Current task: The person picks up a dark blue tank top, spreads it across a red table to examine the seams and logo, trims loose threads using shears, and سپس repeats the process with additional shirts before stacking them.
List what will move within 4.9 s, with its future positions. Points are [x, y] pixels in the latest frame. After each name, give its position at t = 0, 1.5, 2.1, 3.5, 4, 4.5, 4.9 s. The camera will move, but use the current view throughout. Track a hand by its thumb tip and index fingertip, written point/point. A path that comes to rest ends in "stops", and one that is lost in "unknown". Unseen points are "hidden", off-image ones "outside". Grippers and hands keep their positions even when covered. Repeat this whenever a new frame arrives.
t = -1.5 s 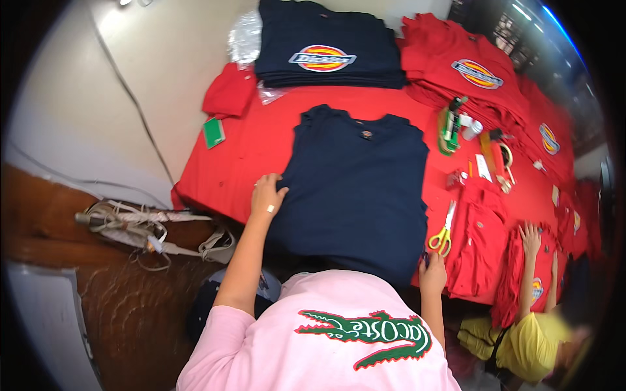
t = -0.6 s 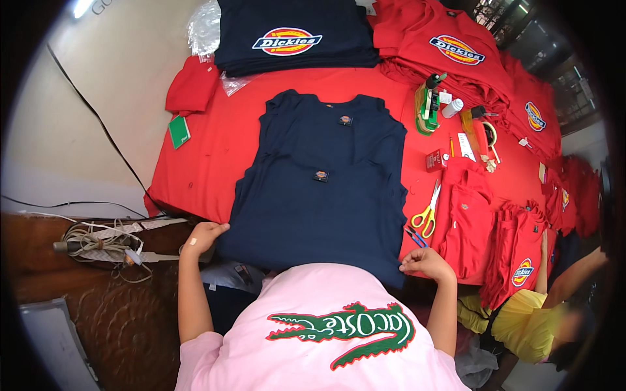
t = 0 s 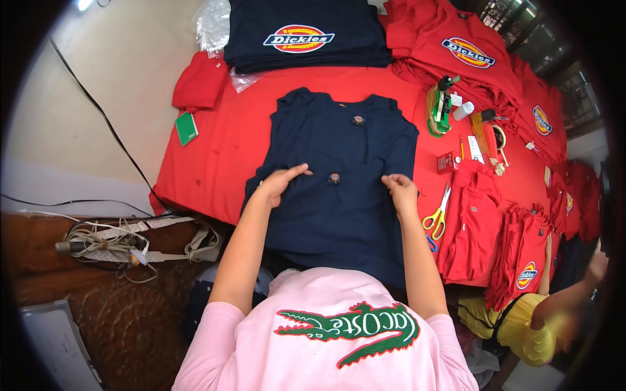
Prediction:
dark blue tank top: [333, 220] [325, 222] [329, 198] [325, 195] [325, 211] [334, 152] [339, 165]
left hand: [306, 166]/[312, 174] [181, 192]/[199, 218] [243, 171]/[270, 151] [232, 170]/[234, 173] [226, 211]/[222, 211] [231, 65]/[221, 61] [310, 219]/[303, 189]
right hand: [383, 177]/[385, 178] [448, 201]/[452, 195] [425, 180]/[441, 158] [393, 141]/[388, 135] [419, 220]/[425, 216] [456, 122]/[464, 111] [372, 238]/[379, 212]

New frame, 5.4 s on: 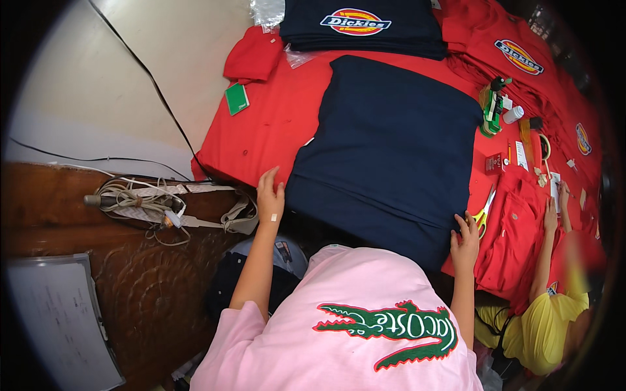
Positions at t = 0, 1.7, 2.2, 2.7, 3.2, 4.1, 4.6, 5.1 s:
dark blue tank top: [386, 152] [390, 146] [390, 146] [390, 146] [395, 146] stops
yellow-handled scissors: [483, 213] [483, 213] [483, 213] [483, 213] [483, 213] [472, 200] [422, 176] [424, 177]

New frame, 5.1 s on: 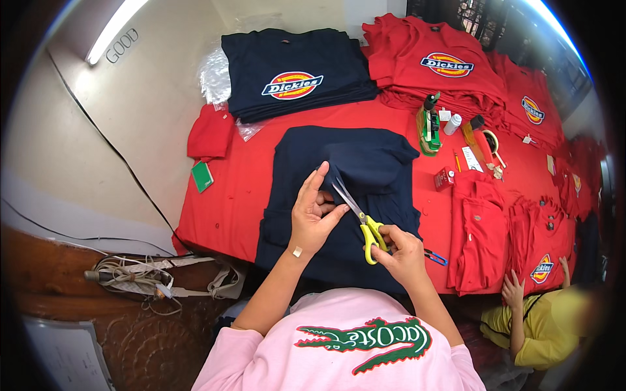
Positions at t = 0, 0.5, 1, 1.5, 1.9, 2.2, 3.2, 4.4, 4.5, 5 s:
dark blue tank top: [342, 191] [342, 190] [338, 191] [344, 199] [343, 189] [338, 193] [332, 197] [310, 196] [319, 151] [308, 177]
yellow-handled scissors: [363, 219] [363, 213] [412, 212] [434, 216] [440, 235] stops
left hand: [345, 208]/[325, 163] [343, 202]/[324, 166] [371, 228]/[378, 202] [345, 271]/[350, 263] [330, 237]/[335, 254] [286, 223]/[297, 213] [297, 225]/[275, 163] [189, 243]/[203, 240] [179, 214]/[195, 211] [136, 200]/[151, 196]
right hand: [372, 248]/[380, 234] [370, 242]/[379, 229] [414, 233]/[418, 229] [423, 226]/[429, 217] [334, 212]/[338, 198] [388, 170]/[387, 171] [374, 183]/[363, 178] [447, 214]/[432, 210] [518, 175]/[502, 151] [502, 213]/[506, 184]

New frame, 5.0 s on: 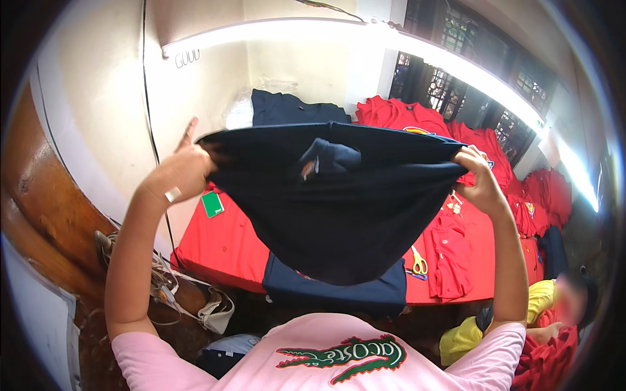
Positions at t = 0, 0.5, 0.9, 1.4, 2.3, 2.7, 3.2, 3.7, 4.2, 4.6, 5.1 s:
dark blue tank top: [333, 195] [421, 182] [417, 181] [411, 200] [349, 184] [328, 261] [336, 246] [331, 244] [336, 227] [340, 231] [362, 244]
left hand: [200, 176]/[212, 180] [190, 115]/[195, 113] [173, 80]/[186, 63] [227, 92]/[233, 90] [236, 224]/[234, 213] [245, 329]/[247, 324] [307, 214]/[312, 206] [290, 226]/[303, 220] [265, 205]/[271, 204] [274, 212]/[275, 212] [273, 227]/[271, 223]
right hand: [457, 187]/[455, 170] [551, 184]/[546, 154] [534, 181]/[537, 157] [498, 191]/[499, 179] [449, 213]/[447, 204] [388, 323]/[386, 321] [363, 210]/[366, 206] [350, 233]/[346, 231] [406, 202]/[402, 198] [419, 211]/[414, 209] [451, 219]/[453, 217]

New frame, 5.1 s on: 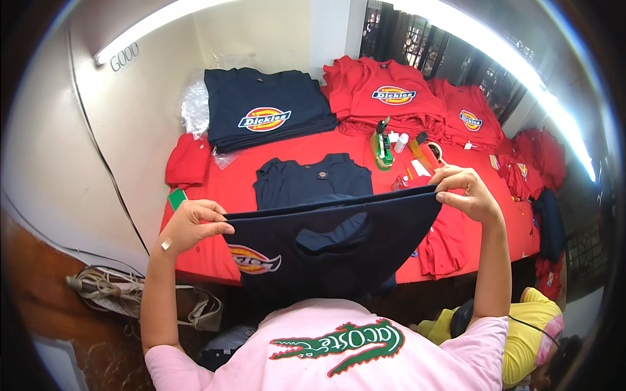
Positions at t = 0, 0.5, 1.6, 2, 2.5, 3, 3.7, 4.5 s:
dark blue tank top: [331, 244] [379, 291] [324, 227] [322, 230] [322, 241] [323, 234] [320, 239] [322, 232]
blue thread snips: [403, 249] [403, 249] [403, 249] [403, 249] [403, 249] [403, 249] [406, 257] [346, 245]
left hand: [229, 233]/[227, 228] [204, 322]/[194, 305] [269, 197]/[264, 189] [268, 226]/[267, 229] [246, 238]/[249, 246] [277, 234]/[276, 227] [327, 247]/[324, 241] [333, 248]/[334, 247]
right hand: [440, 202]/[442, 199] [479, 263]/[491, 252] [389, 168]/[390, 157] [380, 227]/[386, 226] [392, 223]/[393, 230] [406, 236]/[407, 232] [407, 265]/[411, 254] [340, 255]/[344, 251]

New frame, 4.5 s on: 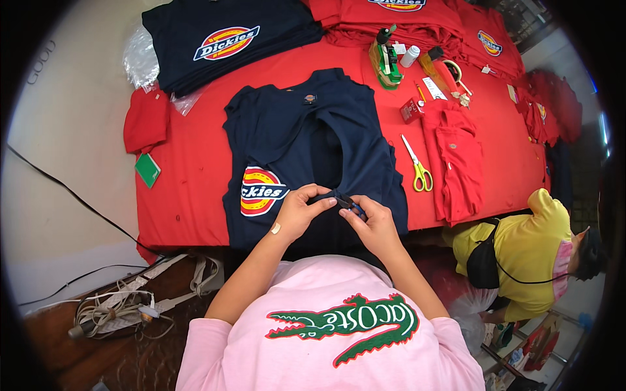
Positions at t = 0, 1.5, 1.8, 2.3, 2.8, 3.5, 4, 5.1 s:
dark blue tank top: [318, 181] [312, 189] [311, 189] [313, 188] [314, 185] [319, 182] [316, 186] [308, 140]
blue thread snips: [351, 206] [344, 208] [339, 204] [338, 205] [337, 205] hidden hidden [413, 199]
left hand: [333, 202]/[334, 198] [323, 210]/[322, 203] [324, 211]/[320, 204] [321, 206]/[317, 201] [313, 196]/[321, 199] [254, 186]/[242, 171] [215, 189]/[222, 189] [256, 217]/[262, 206]
right hand: [343, 213]/[348, 205] [336, 212]/[338, 205] [338, 207]/[339, 206] [357, 246]/[360, 253] [332, 209]/[339, 204] [415, 170]/[418, 175] [421, 177]/[418, 176] [347, 207]/[349, 193]

